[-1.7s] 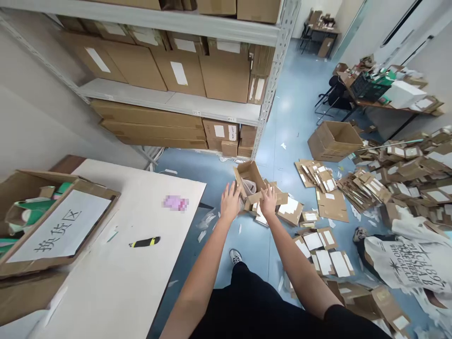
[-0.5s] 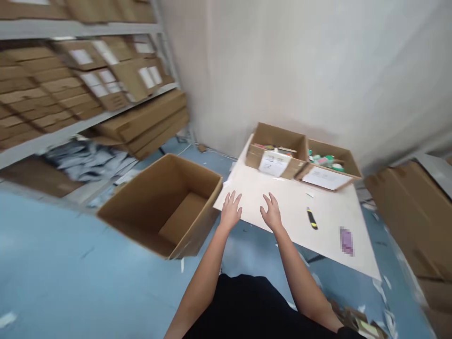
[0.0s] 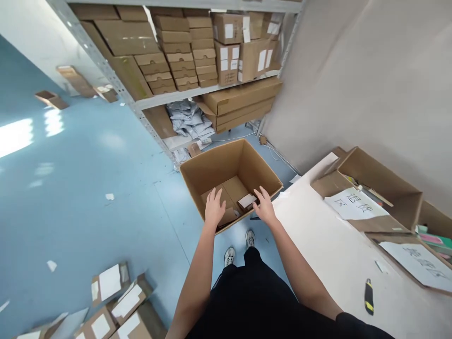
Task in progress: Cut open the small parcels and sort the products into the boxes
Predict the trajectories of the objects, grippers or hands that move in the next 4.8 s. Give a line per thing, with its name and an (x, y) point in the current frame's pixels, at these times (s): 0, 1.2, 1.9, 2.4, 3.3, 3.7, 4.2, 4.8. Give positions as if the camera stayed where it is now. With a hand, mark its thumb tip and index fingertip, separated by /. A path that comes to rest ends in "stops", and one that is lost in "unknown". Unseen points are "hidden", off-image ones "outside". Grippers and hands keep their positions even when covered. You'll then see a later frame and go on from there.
small cardboard parcel with white labels: (246, 202) (246, 202) (247, 200) (245, 198) (260, 164) (311, 200) (323, 234) (327, 235)
left hand: (224, 201)/(222, 189) (239, 194)/(237, 190) (247, 208)/(242, 203) unknown
right hand: (255, 202)/(254, 189) (247, 188)/(244, 183) (253, 201)/(253, 194) (252, 198)/(251, 192) (272, 173)/(270, 165) (320, 215)/(321, 207) (328, 256)/(330, 246) (339, 249)/(335, 253)

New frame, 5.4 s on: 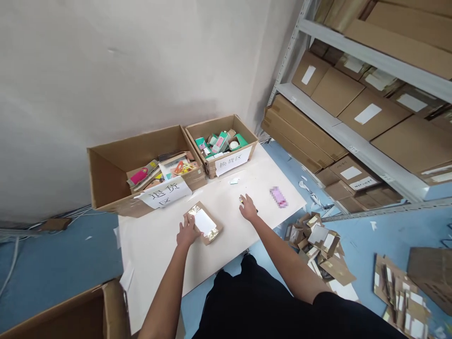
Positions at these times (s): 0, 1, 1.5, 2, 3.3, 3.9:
black and yellow utility knife: (249, 204) (231, 206) (205, 213) (226, 229) (238, 219) (231, 218)
left hand: (201, 231)/(193, 215) (204, 234)/(195, 217) (207, 235)/(195, 216) (207, 232)/(198, 216) (208, 230)/(205, 217) (208, 230)/(206, 218)
right hand: (241, 206)/(241, 196) (234, 208)/(231, 202) (207, 220)/(202, 212) (226, 241)/(220, 231) (232, 215)/(234, 218) (227, 218)/(230, 222)

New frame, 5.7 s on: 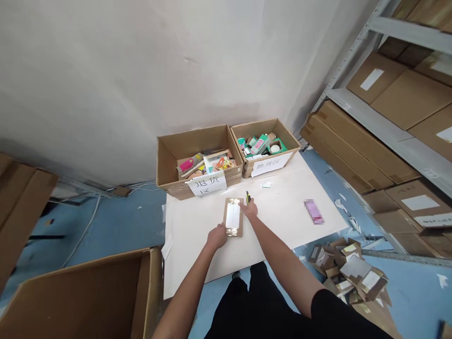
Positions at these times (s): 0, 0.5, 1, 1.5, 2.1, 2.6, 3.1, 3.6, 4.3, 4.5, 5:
small cardboard parcel with white labels: (233, 217) (232, 217) (236, 223) (235, 222) (235, 221) (235, 222) (235, 223) (247, 226) (232, 224) stops
black and yellow utility knife: (248, 200) (253, 223) (260, 217) (260, 224) (262, 222) (257, 225) (267, 236) (257, 234) (244, 232) (248, 225) (236, 218)
left hand: (224, 230)/(224, 225) (226, 227)/(232, 210) (239, 231)/(237, 217) (239, 231)/(237, 216) (239, 230)/(237, 216) (240, 231)/(237, 216) (238, 228)/(235, 215) (241, 235)/(240, 226) (228, 232)/(218, 226) (225, 228)/(222, 224) (237, 234)/(225, 214)
right hand: (241, 204)/(248, 202) (244, 227)/(253, 223) (258, 214)/(259, 219) (256, 223)/(260, 228) (260, 223)/(263, 226) (257, 227)/(260, 229) (261, 229)/(263, 235) unknown

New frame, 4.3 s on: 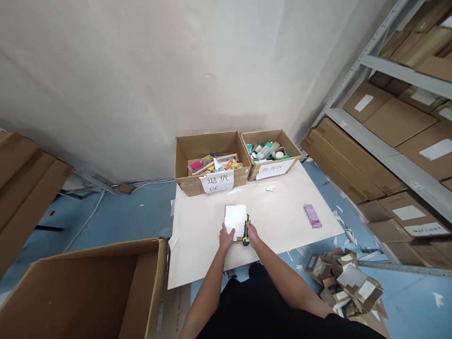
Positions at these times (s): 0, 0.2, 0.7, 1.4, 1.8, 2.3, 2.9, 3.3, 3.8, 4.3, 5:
small cardboard parcel with white labels: (235, 221) (235, 219) (236, 220) (237, 219) (242, 220) (246, 214) (243, 213) (242, 215) (244, 215) (256, 215) (252, 219)
black and yellow utility knife: (246, 230) (249, 223) (237, 216) (244, 227) (261, 227) (265, 199) (269, 208) (272, 213) (279, 222) (264, 195) (273, 200)
left hand: (231, 229)/(222, 223) (228, 225)/(225, 222) (239, 231)/(229, 212) (239, 231)/(229, 213) (241, 232)/(232, 213) (249, 230)/(241, 220) (245, 222)/(241, 214) (243, 221)/(240, 213) (242, 216)/(238, 209) (246, 226)/(246, 222) (254, 225)/(247, 214)
right hand: (246, 221)/(245, 227) (249, 213)/(249, 218) (237, 214)/(239, 216) (247, 232)/(247, 229) (259, 230)/(263, 231) (255, 204)/(263, 203) (263, 209)/(264, 214) (264, 214)/(264, 219) (267, 213)/(267, 220) (256, 202)/(259, 199) (263, 205)/(267, 205)

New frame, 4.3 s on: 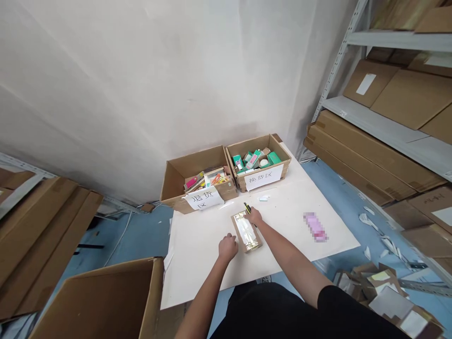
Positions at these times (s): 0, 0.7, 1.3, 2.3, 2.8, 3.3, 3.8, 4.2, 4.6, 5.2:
small cardboard parcel with white labels: (246, 231) (243, 234) (242, 234) (243, 235) (241, 235) (238, 235) (240, 235) (241, 236) (243, 232) (243, 230)
black and yellow utility knife: (248, 209) (259, 215) (265, 230) (277, 233) stops
left hand: (234, 243)/(236, 238) (245, 242)/(239, 229) (244, 242)/(241, 228) (239, 234)/(233, 224) (231, 236)/(229, 240) (225, 236)/(224, 235) (239, 247)/(242, 244) (243, 263)/(240, 252) (250, 254)/(245, 253) (248, 253)/(245, 253)
right hand: (246, 216)/(250, 212) (254, 219)/(260, 218) (261, 228)/(265, 236) (275, 228)/(280, 223) unknown

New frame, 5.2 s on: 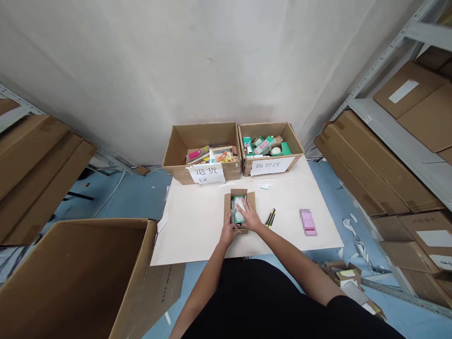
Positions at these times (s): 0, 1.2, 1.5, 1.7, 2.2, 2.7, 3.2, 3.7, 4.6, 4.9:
small cardboard parcel with white labels: (239, 211) (237, 211) (235, 207) (234, 206) (219, 207) (202, 215) stops
small green product carton: (238, 210) (238, 209) (237, 208) (236, 205) (249, 195) (240, 207) (243, 207) (241, 208) (243, 216) (243, 216)
pink bottle with silver cap: hidden hidden hidden hidden hidden hidden hidden (241, 206) (255, 175) (248, 184)
right hand: (243, 223)/(236, 204) (234, 212)/(236, 195) (234, 211)/(230, 199) (235, 208)/(231, 196) (248, 196)/(246, 182) (236, 208)/(238, 198) (251, 203)/(249, 195) (242, 210)/(244, 205) (254, 165)/(260, 142) (246, 174)/(252, 151)

